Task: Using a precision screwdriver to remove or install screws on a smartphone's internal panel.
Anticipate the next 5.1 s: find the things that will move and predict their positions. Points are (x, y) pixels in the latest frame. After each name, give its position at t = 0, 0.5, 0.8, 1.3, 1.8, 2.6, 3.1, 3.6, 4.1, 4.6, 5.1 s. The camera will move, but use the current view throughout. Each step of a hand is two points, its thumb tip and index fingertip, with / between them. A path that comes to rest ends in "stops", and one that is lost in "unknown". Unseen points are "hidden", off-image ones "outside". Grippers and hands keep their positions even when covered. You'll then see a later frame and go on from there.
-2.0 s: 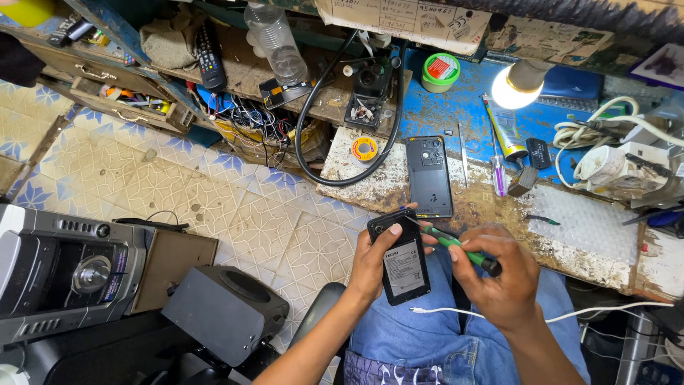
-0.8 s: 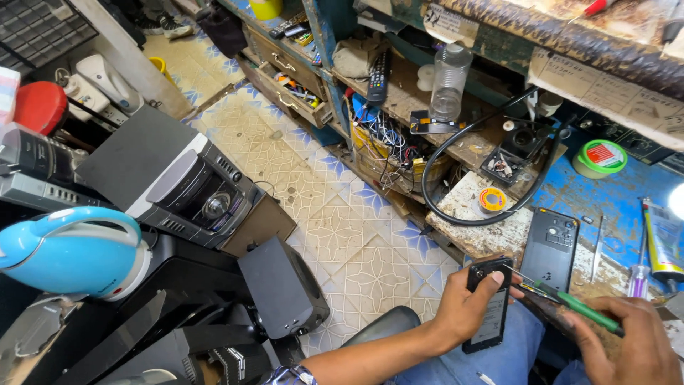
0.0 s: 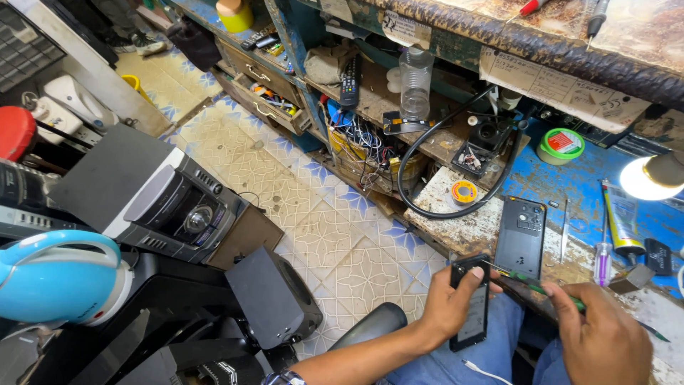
black smartphone with exposed battery: (470, 303) (493, 307) (486, 308) (485, 301) (480, 295) (474, 296) (474, 298) (473, 294) (475, 295) stops
green and black precision screwdriver: (534, 284) (583, 299) (624, 290) (587, 275) (537, 298) (508, 286) (512, 283) (547, 276) (541, 278) (534, 279) (554, 286)
left hand: (480, 268)/(495, 274) (505, 283)/(516, 269) (491, 268)/(506, 281) (451, 244)/(513, 266) (452, 241)/(496, 243) (448, 240)/(492, 243) (444, 239)/(492, 246) (457, 244)/(491, 238) (466, 248)/(496, 242) (473, 254)/(498, 245) (439, 240)/(486, 236)
right hand: (550, 288)/(569, 297) (594, 292)/(607, 298) (621, 274)/(630, 289) (581, 261)/(593, 275) (549, 303)/(571, 302) (517, 286)/(528, 287) (523, 284)/(533, 286) (556, 278)/(566, 281) (551, 282)/(561, 284) (545, 284)/(556, 286) (560, 286)/(575, 289)

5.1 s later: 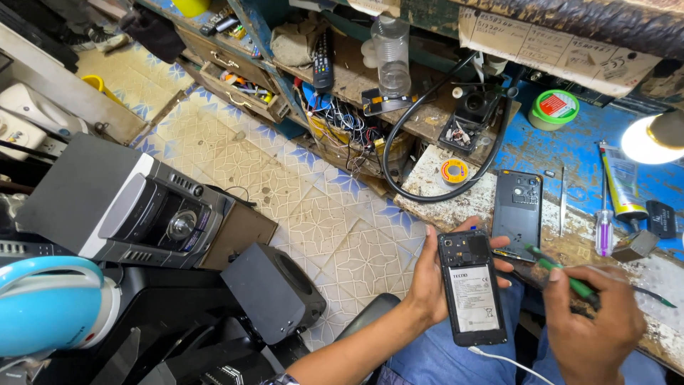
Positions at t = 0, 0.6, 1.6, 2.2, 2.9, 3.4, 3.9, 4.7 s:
green and black precision screwdriver: (554, 268) (521, 296) (521, 289) (517, 287) (514, 288) (509, 289) (510, 287) (596, 252)
left hand: (430, 228)/(479, 219) (446, 231)/(499, 229) (451, 242)/(491, 226) (449, 241)/(486, 226) (449, 241)/(486, 226) (448, 240)/(485, 226) (447, 237)/(492, 225) (480, 256)/(499, 240)
right hand: (560, 268)/(577, 271) (534, 303)/(535, 299) (528, 299)/(545, 305) (523, 298)/(536, 297) (513, 302)/(529, 291) (511, 308)/(523, 289) (508, 302)/(523, 285) (602, 249)/(602, 244)

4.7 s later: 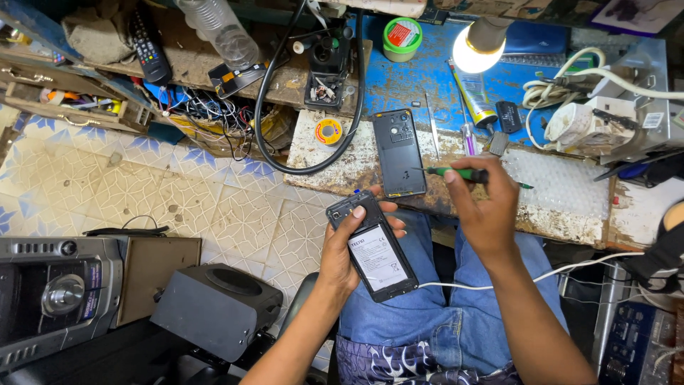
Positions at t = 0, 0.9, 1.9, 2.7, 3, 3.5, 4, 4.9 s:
green and black precision screwdriver: (451, 173) (438, 174) (437, 184) (437, 184) (433, 188) (418, 209) stops
left hand: (363, 213)/(378, 189) (365, 209)/(382, 188) (349, 203)/(389, 188) (348, 204)/(387, 187) (350, 206)/(379, 185) (331, 206)/(372, 184) (331, 207)/(371, 187) (335, 210)/(372, 191)
right hand: (454, 169)/(454, 164) (441, 169)/(440, 165) (453, 181)/(457, 171) (451, 181)/(457, 173) (445, 184)/(452, 179) (424, 218)/(430, 208) (419, 212)/(431, 202) (419, 214)/(433, 197)

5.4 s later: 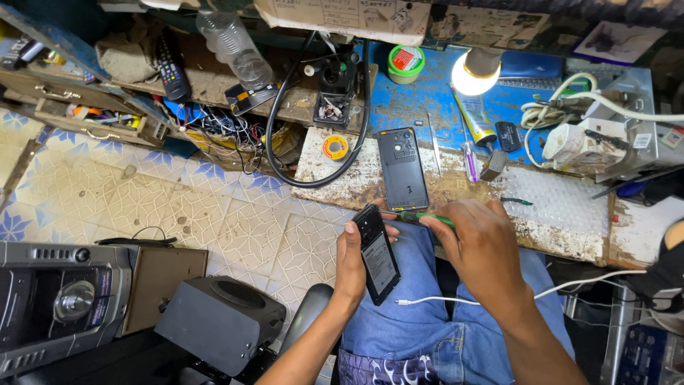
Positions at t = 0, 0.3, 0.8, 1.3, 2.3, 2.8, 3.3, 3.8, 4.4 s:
green and black precision screwdriver: (421, 217) (442, 216) (462, 181) (444, 206) (446, 203) (438, 207) (442, 201) (438, 195) (437, 193)
left hand: (347, 221)/(380, 205) (336, 218)/(384, 201) (332, 213)/(382, 203) (337, 212)/(385, 205) (340, 212)/(388, 207) stops
right hand: (424, 221)/(438, 219) (436, 223)/(440, 203) (457, 175)/(462, 175) (444, 173)/(435, 193) (440, 171)/(424, 186) (429, 179)/(412, 195) (434, 175)/(417, 191) (429, 178)/(416, 194) (430, 173)/(413, 185)

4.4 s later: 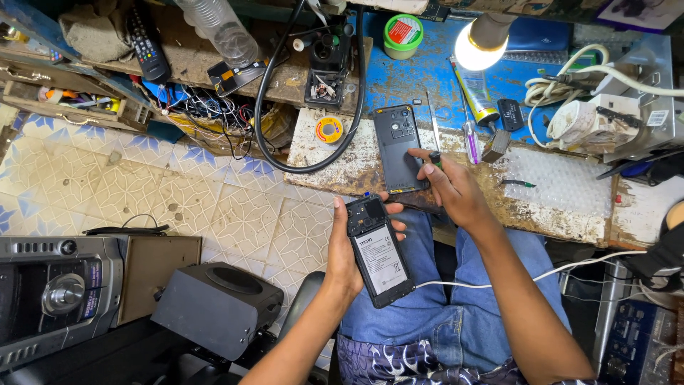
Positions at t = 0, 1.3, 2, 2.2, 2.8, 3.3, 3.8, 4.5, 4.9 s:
black smartphone with exposed battery: (379, 251) (376, 248) (376, 246) (376, 246) (376, 247) (375, 247) (365, 237) stops
green and black precision screwdriver: (437, 178) (464, 159) (436, 190) (432, 192) (428, 193) (427, 195) (398, 227) (399, 214) (406, 214)
left hand: (337, 199)/(386, 193) (326, 200)/(382, 188) (323, 200)/(383, 186) (324, 200)/(385, 188) (324, 200)/(386, 188) (325, 200)/(384, 187) (321, 201)/(366, 183) (323, 203)/(364, 185) (328, 204)/(369, 187)
right hand: (430, 157)/(411, 169) (467, 152)/(459, 154) (454, 179)/(451, 177) (450, 180)/(447, 178) (445, 181)/(443, 179) (442, 185)/(440, 184) (401, 238)/(397, 227) (404, 225)/(412, 217) (406, 218)/(424, 214)

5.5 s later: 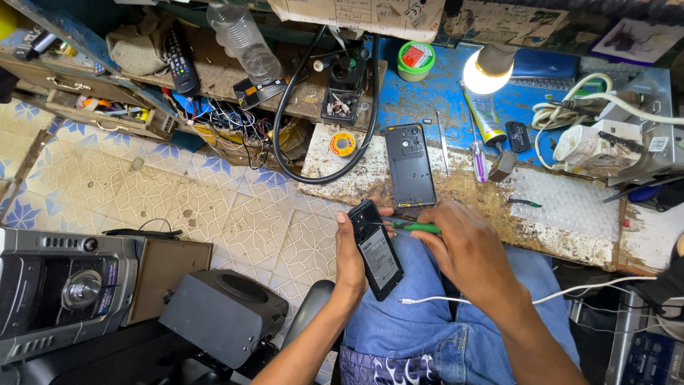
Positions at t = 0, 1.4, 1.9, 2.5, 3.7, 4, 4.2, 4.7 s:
black smartphone with exposed battery: (376, 249) (384, 257) stops
green and black precision screwdriver: (410, 226) (464, 184) (464, 208) (430, 227) (413, 229) stops
left hand: (336, 213)/(376, 199) (345, 210)/(395, 205) (343, 207)/(405, 205) (347, 210)/(411, 209) (350, 209)/(411, 209) (350, 208)/(406, 202) stops
right hand: (413, 234)/(423, 225) (460, 184)/(463, 181) (469, 205)/(475, 202) (443, 232)/(441, 227) (426, 231)/(420, 227) (427, 233)/(422, 228) (427, 231)/(422, 225) (429, 228)/(425, 223)

